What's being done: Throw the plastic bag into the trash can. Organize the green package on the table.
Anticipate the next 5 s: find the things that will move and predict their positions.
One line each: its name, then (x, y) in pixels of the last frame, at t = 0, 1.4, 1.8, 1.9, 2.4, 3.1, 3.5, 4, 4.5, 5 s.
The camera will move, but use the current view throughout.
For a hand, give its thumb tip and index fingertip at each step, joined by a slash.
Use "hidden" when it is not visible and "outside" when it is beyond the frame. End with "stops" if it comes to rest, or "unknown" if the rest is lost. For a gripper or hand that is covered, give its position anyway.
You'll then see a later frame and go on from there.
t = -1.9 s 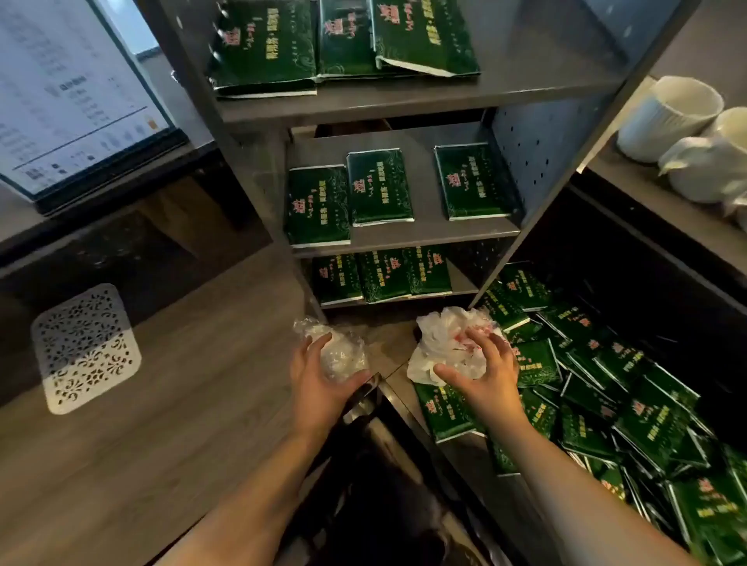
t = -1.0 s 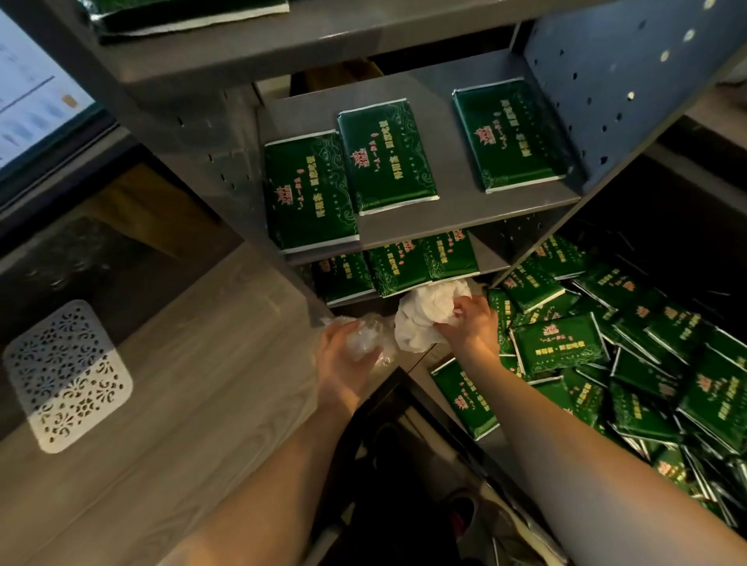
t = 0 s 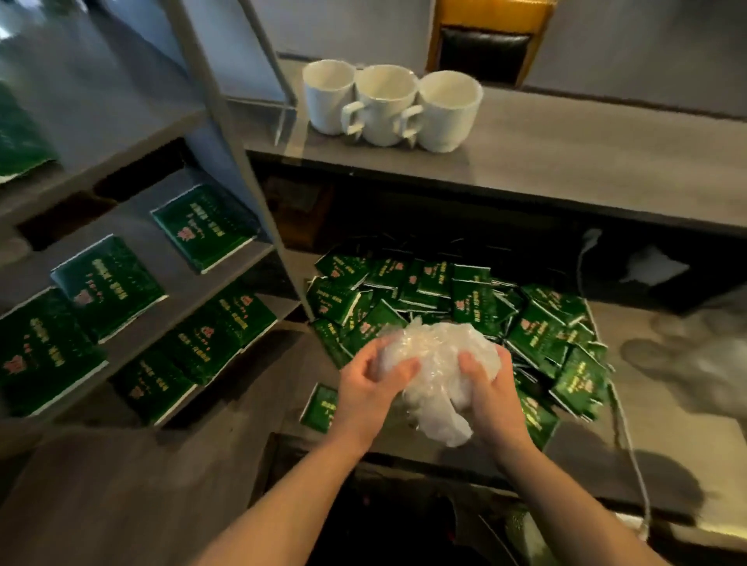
crumpled clear plastic bag: (409, 354) outside (593, 555) (583, 548) (563, 524) (563, 524) hidden hidden hidden hidden
crumpled white plastic bag: (451, 379) outside outside outside (550, 535) (550, 535) (550, 535) hidden hidden hidden
left hand: (422, 365)/(408, 341) outside/(618, 562) outside/(581, 552) (581, 560)/(572, 546) (571, 535)/(565, 515) outside (701, 562)/(710, 535) (500, 422)/(502, 391) (416, 402)/(399, 378) (420, 382)/(405, 377)
right hand: (466, 357)/(474, 340) outside outside outside outside outside (687, 560)/(709, 546) (513, 432)/(528, 402) (460, 410)/(481, 379) (493, 398)/(495, 385)

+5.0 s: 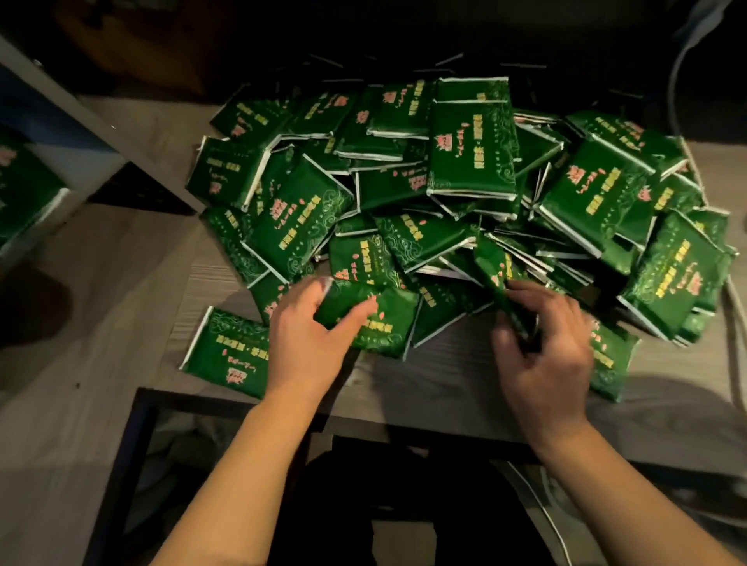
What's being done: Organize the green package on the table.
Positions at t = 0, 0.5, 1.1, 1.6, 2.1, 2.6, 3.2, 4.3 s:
green tissue packet: (368, 316) (392, 316) (391, 339) hidden hidden hidden hidden hidden
green tissue packet: (508, 286) (493, 320) (457, 340) (453, 343) (458, 336) (456, 330) (425, 352) hidden
green tissue packet: (606, 355) (606, 355) (606, 355) (577, 352) (574, 355) (605, 379) (496, 369) (513, 334)
left hand: (373, 298)/(349, 291) (376, 299)/(381, 318) (437, 366)/(432, 328) (428, 351)/(431, 337) (427, 339)/(438, 333) (425, 331)/(433, 327) (433, 352)/(459, 360) (498, 333)/(494, 297)
right hand: (510, 318)/(516, 294) (523, 304)/(520, 321) (473, 341)/(484, 333) (566, 378)/(598, 342) (573, 380)/(600, 337) (629, 391)/(680, 371) (521, 368)/(551, 355) (673, 312)/(724, 303)

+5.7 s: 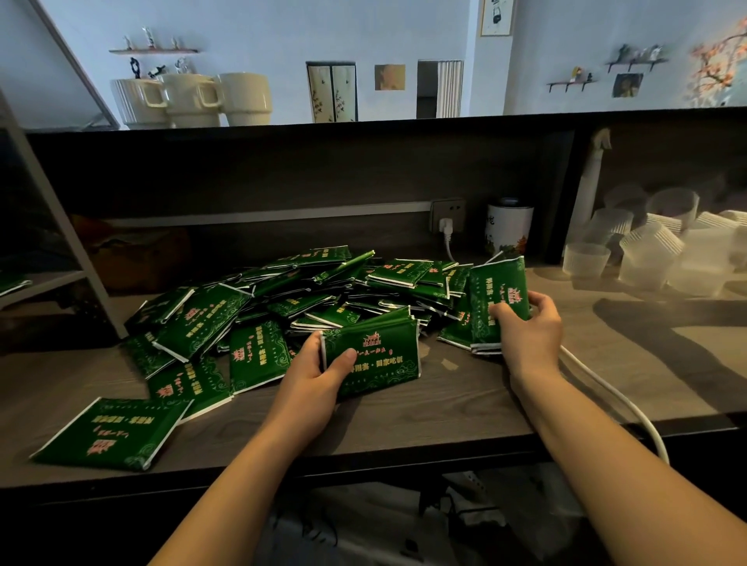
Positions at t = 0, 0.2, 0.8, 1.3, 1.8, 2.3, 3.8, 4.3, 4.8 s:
green tissue packet: (371, 356) (370, 356) (331, 355) (324, 348) (317, 343) (313, 342) (312, 337) (325, 343) (332, 349)
bunch of green tissue packets: (498, 301) (512, 304) (411, 350) (409, 356) (467, 316) (444, 334) (413, 324) (389, 328) (407, 317)
left hand: (354, 345)/(353, 335) (350, 343)/(343, 331) (331, 333)/(313, 319) (348, 345)/(319, 321) (338, 342)/(299, 318) (337, 340)/(301, 318) (345, 350)/(307, 323) (354, 361)/(328, 330) (327, 333)/(322, 319)
right hand: (494, 302)/(515, 293) (511, 304)/(533, 293) (435, 368)/(428, 324) (431, 365)/(430, 327) (483, 320)/(492, 290) (457, 339)/(456, 303) (427, 319)/(431, 303) (407, 327)/(409, 329) (427, 312)/(433, 302)

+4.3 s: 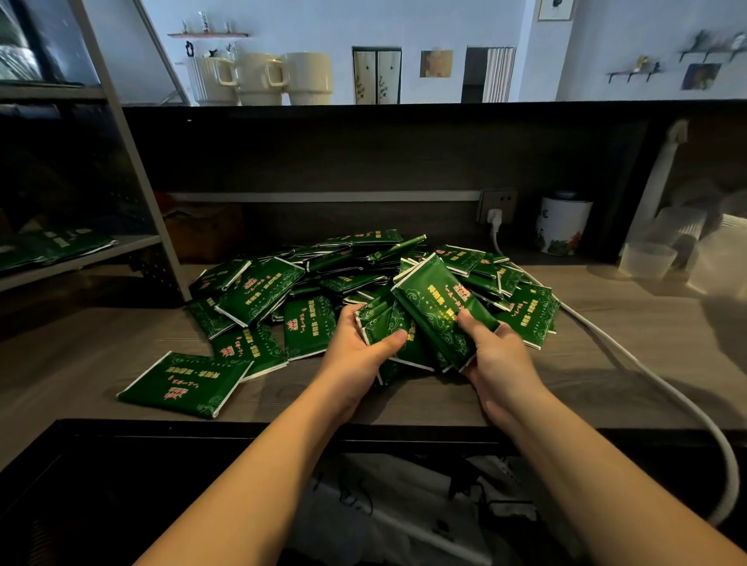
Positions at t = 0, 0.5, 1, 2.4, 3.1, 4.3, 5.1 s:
green tissue packet: (376, 320) (383, 326) (376, 325) (386, 343) hidden hidden hidden
bunch of green tissue packets: (441, 310) (463, 301) (441, 332) (463, 330) (436, 349) stops
left hand: (404, 340)/(379, 308) (380, 310)/(375, 297) (400, 307)/(359, 293) (400, 327)/(367, 303) (415, 370)/(402, 318) (413, 361)/(399, 310) (411, 354)/(391, 305)
right hand: (459, 311)/(460, 314) (482, 297)/(489, 288) (459, 316)/(458, 303) (487, 307)/(489, 292) (452, 353)/(470, 285) (476, 313)/(471, 324) (473, 312)/(479, 301)

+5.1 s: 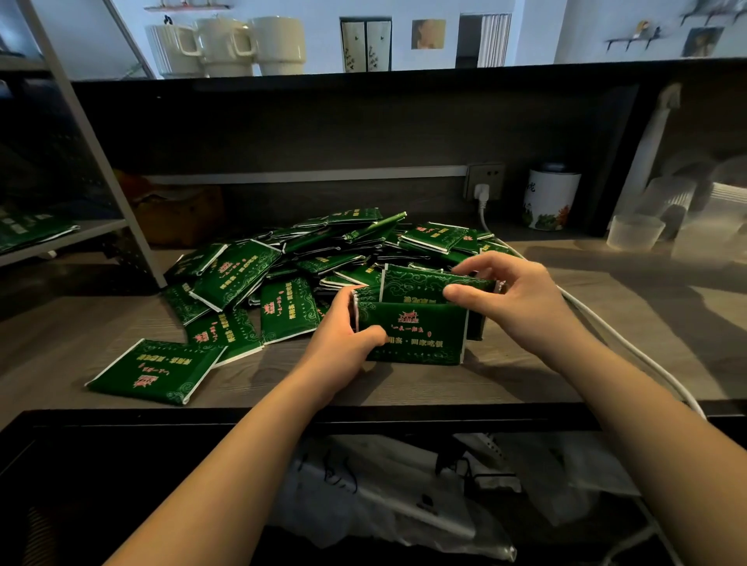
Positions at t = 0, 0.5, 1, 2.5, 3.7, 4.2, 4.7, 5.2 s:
bunch of green tissue packets: (411, 329) (393, 314) (414, 305) (371, 294) (367, 304) (367, 299) (363, 304) (360, 305)
bunch of green tissue packets: (433, 238) (433, 238) (433, 238) (433, 238) (474, 203) (487, 253) (482, 260) (433, 292)
left hand: (387, 335)/(368, 285) (376, 329)/(363, 305) (401, 315)/(368, 295) (364, 305)/(340, 288) (355, 305)/(336, 290) (360, 297)/(330, 289) (352, 301)/(331, 295) (375, 280)/(334, 276)
right hand: (448, 290)/(455, 278) (511, 270)/(527, 249) (415, 327)/(425, 315) (437, 267)/(452, 225) (519, 199)/(510, 205) (521, 258)/(511, 259) (512, 267)/(495, 268) (472, 286)/(465, 288)

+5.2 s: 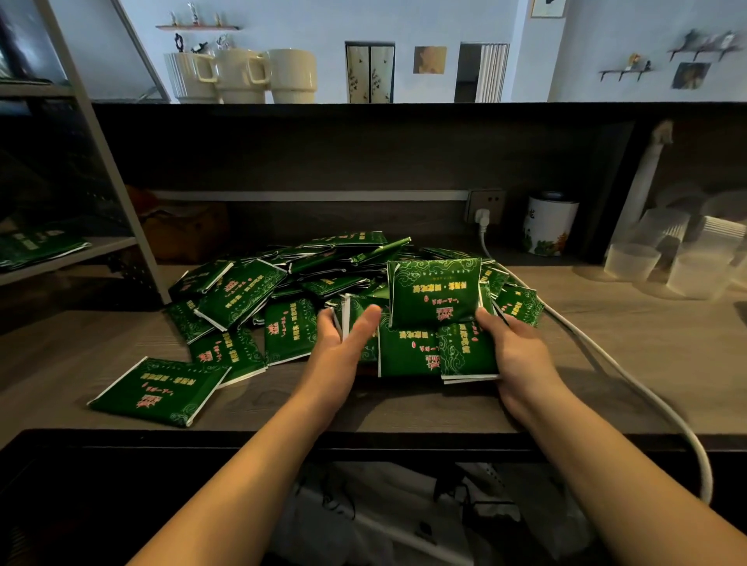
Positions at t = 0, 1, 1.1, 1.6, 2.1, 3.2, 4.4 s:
bunch of green tissue packets: (365, 329) (341, 319) (340, 318) (341, 319) (343, 322) (360, 322) (349, 317)
bunch of green tissue packets: (437, 319) (407, 341) (407, 341) (399, 342) (413, 340) (432, 344) (416, 323)
left hand: (382, 307)/(339, 298) (387, 331)/(340, 302) (387, 331)/(340, 301) (391, 331)/(342, 301) (393, 333)/(343, 301) (390, 342)/(348, 301) (382, 337)/(343, 307)
right hand: (475, 313)/(468, 314) (432, 354)/(457, 339) (436, 358)/(452, 347) (524, 314)/(530, 299) (453, 334)/(456, 312) (464, 337)/(472, 298) (439, 324)/(446, 305)

